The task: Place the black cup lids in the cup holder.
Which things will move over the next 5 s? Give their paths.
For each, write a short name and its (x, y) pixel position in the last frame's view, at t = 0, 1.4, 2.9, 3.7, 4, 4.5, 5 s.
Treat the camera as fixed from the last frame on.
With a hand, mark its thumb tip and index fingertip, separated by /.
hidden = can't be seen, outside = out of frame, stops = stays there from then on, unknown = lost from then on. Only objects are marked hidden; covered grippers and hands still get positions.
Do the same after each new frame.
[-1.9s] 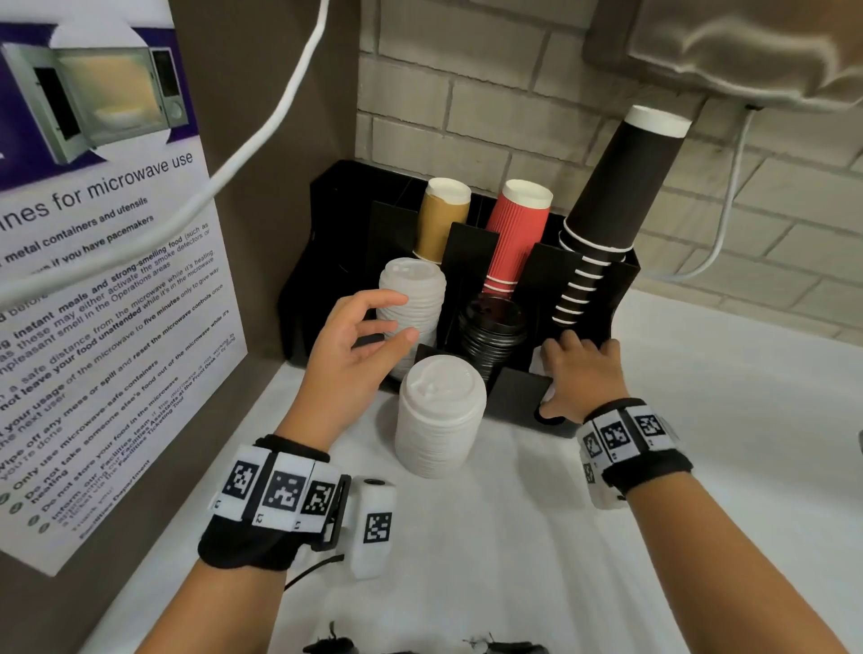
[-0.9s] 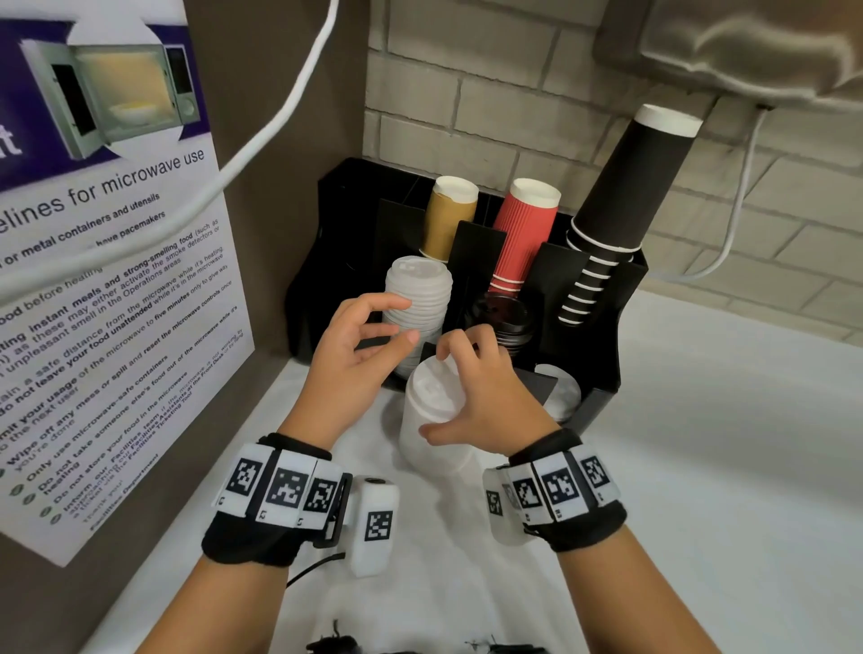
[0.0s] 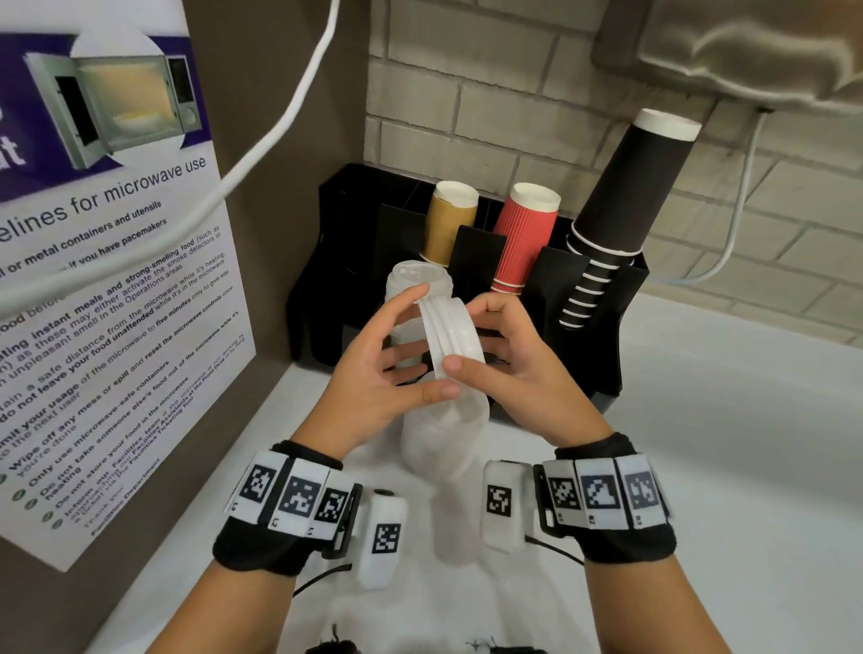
small stack of white cup lids: (453, 340) (555, 364) (568, 384) (568, 384) hidden hidden hidden
small stack of white cup lids: hidden (448, 400) (455, 372) (467, 360) (499, 349) (567, 356) (556, 374)
left hand: (464, 391)/(434, 283) (418, 344)/(414, 309) (436, 370)/(417, 313) (476, 418)/(458, 305) (470, 404)/(451, 298) (438, 357)/(418, 300) (430, 357)/(413, 308)
right hand: (446, 360)/(458, 312) (552, 406)/(552, 333) (427, 407)/(466, 348) (459, 398)/(475, 318) (481, 376)/(507, 308) (559, 393)/(558, 329) (561, 409)/(562, 372)

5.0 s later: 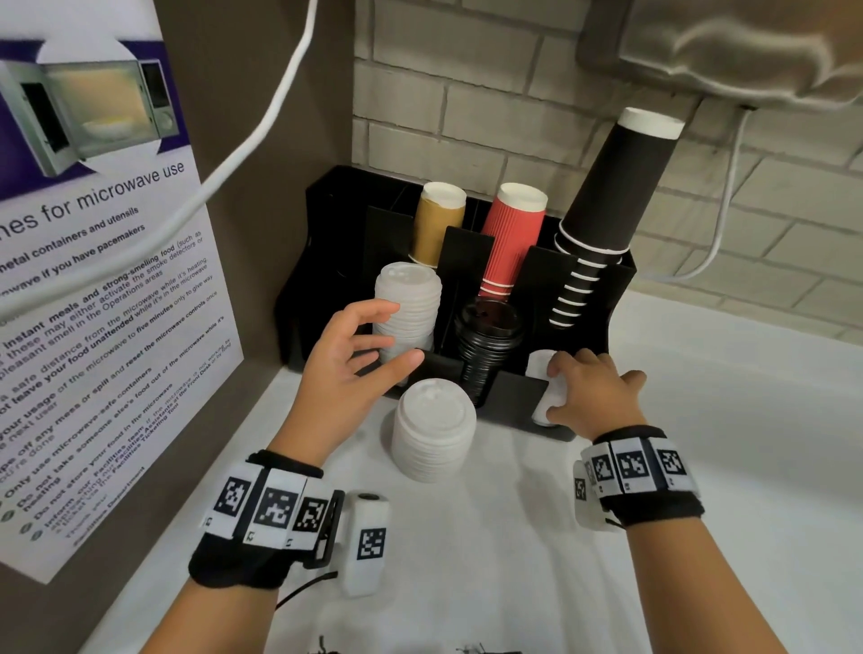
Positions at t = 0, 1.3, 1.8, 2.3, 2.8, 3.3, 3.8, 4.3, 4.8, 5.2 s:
small stack of white cup lids: (436, 410) (452, 358) (447, 360) (570, 328) (553, 357) (539, 365) (546, 371) stops
small stack of white cup lids: hidden hidden hidden (434, 414) (434, 414) (434, 414) (434, 414) (415, 419) (454, 366) (449, 368)
left hand: (416, 359)/(399, 309) (436, 406)/(422, 316) (466, 413)/(435, 309) (411, 357)/(405, 313) (416, 359)/(412, 323) (412, 359)/(409, 325) (409, 357)/(406, 326) (400, 356)/(399, 324) (443, 421)/(427, 320) (460, 425)/(439, 317)
right hand: (552, 408)/(552, 371) (428, 378)/(462, 344) (454, 380)/(460, 351) (551, 350)/(579, 305) (565, 388)/(563, 339) (545, 398)/(549, 342) (558, 390)/(554, 353) (398, 456)/(423, 398) (426, 387)/(455, 331) (445, 389)/(452, 318)

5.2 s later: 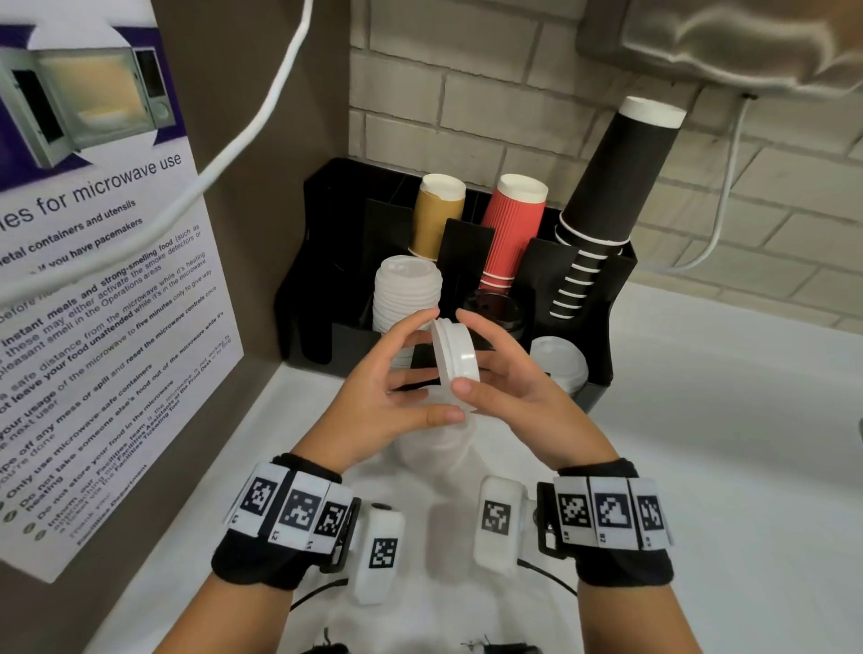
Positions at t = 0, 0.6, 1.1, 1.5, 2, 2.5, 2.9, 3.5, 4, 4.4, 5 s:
small stack of white cup lids: (454, 361) (566, 309) (552, 353) (549, 355) (561, 359) (561, 359) (561, 359) (561, 359) (561, 359) hidden hidden
small stack of white cup lids: hidden (435, 416) (435, 416) (435, 416) (429, 416) (418, 420) (463, 367) (472, 390) (582, 320) (554, 348) (548, 356)
left hand: (465, 418)/(442, 311) (436, 368)/(415, 309) (405, 354)/(406, 322) (404, 351)/(403, 320) (400, 352)/(401, 321) (398, 351)/(397, 322) (464, 435)/(434, 320) (483, 448)/(460, 329) (428, 375)/(420, 327) (418, 376)/(415, 338) (420, 369)/(419, 335)
right hand: (449, 382)/(455, 311) (543, 333)/(577, 275) (550, 383)/(537, 324) (549, 381)/(538, 325) (431, 433)/(437, 387) (408, 462)/(419, 396) (442, 395)/(460, 319) (462, 417)/(468, 340) (560, 344)/(581, 293) (556, 381)/(548, 324) (548, 393)/(541, 331)

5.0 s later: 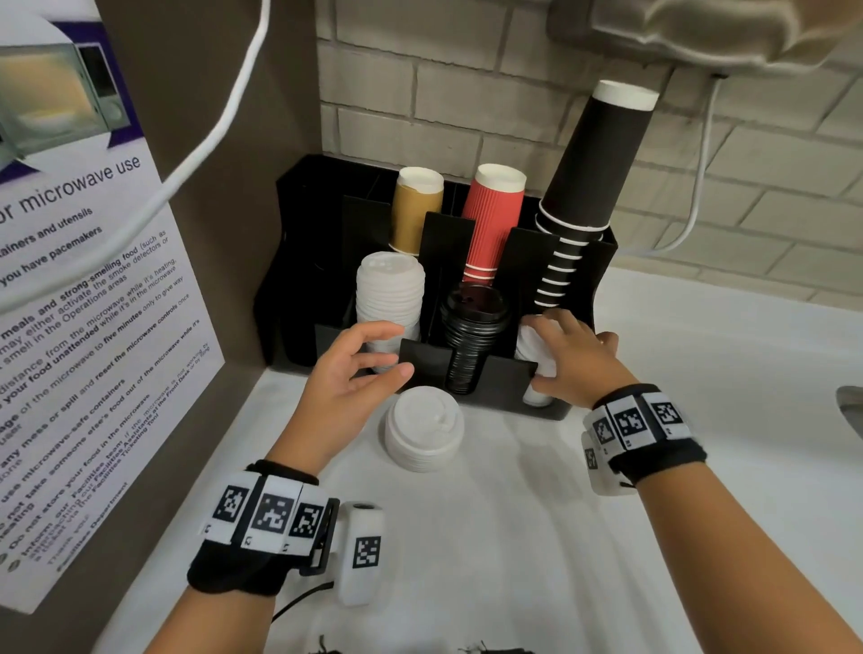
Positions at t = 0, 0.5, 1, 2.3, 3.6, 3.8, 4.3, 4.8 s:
small stack of white cup lids: (425, 418) (413, 419) (419, 408) (449, 366) (540, 326) (539, 330) (539, 331) (547, 328)
small stack of white cup lids: hidden hidden hidden hidden (421, 430) (421, 430) (421, 430) (402, 436)
left hand: (405, 366)/(402, 332) (386, 357)/(386, 328) (383, 356)/(380, 327) (473, 434)/(444, 311) (416, 378)/(392, 314) (413, 378)/(392, 314) (389, 355)/(385, 318) (381, 351)/(378, 318)
right hand: (537, 382)/(526, 320) (405, 460)/(412, 399) (406, 451)/(417, 382) (431, 401)/(445, 325) (543, 363)/(523, 298) (542, 367)/(531, 295) (539, 357)/(536, 306) (407, 483)/(386, 402)

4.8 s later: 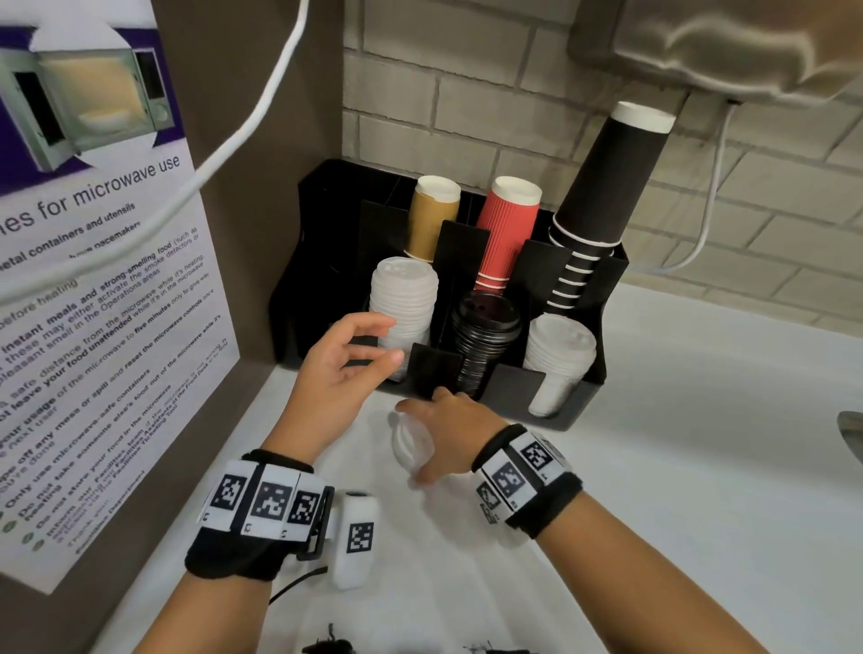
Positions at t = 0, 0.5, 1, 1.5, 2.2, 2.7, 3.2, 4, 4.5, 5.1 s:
small stack of white cup lids: (413, 438) (433, 389) (443, 354) (597, 297) (551, 332) (561, 337) (561, 337) (561, 337) hidden hidden
small stack of white cup lids: hidden hidden (432, 441) (432, 441) (432, 441) (432, 441) (412, 444) (460, 382) (531, 350) (553, 328)
left hand: (396, 354)/(395, 322) (418, 367)/(402, 319) (451, 417)/(434, 310) (394, 356)/(389, 318) (392, 359)/(393, 332) (393, 360)/(392, 333) (392, 357)/(393, 329) (467, 440)/(449, 329) (451, 407)/(444, 329) (400, 368)/(404, 342)
right hand: (413, 486)/(395, 405) (420, 429)/(418, 357) (430, 392)/(439, 322) (573, 310)/(595, 263) (541, 350)/(538, 304) (542, 356)/(551, 307) (407, 489)/(397, 411) (452, 406)/(454, 331) (516, 365)/(531, 302) (542, 345)/(541, 299)

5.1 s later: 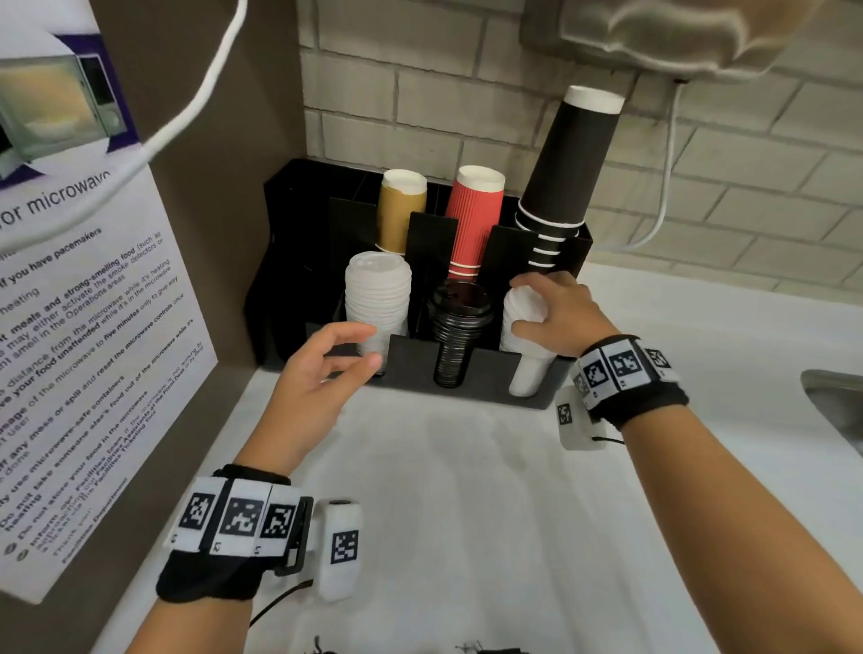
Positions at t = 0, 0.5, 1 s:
left hand: (376, 357)/(378, 332) (413, 375)/(414, 337) (444, 395)/(423, 329)
right hand: (515, 327)/(512, 282) (506, 316)/(510, 287) (517, 310)/(524, 272)

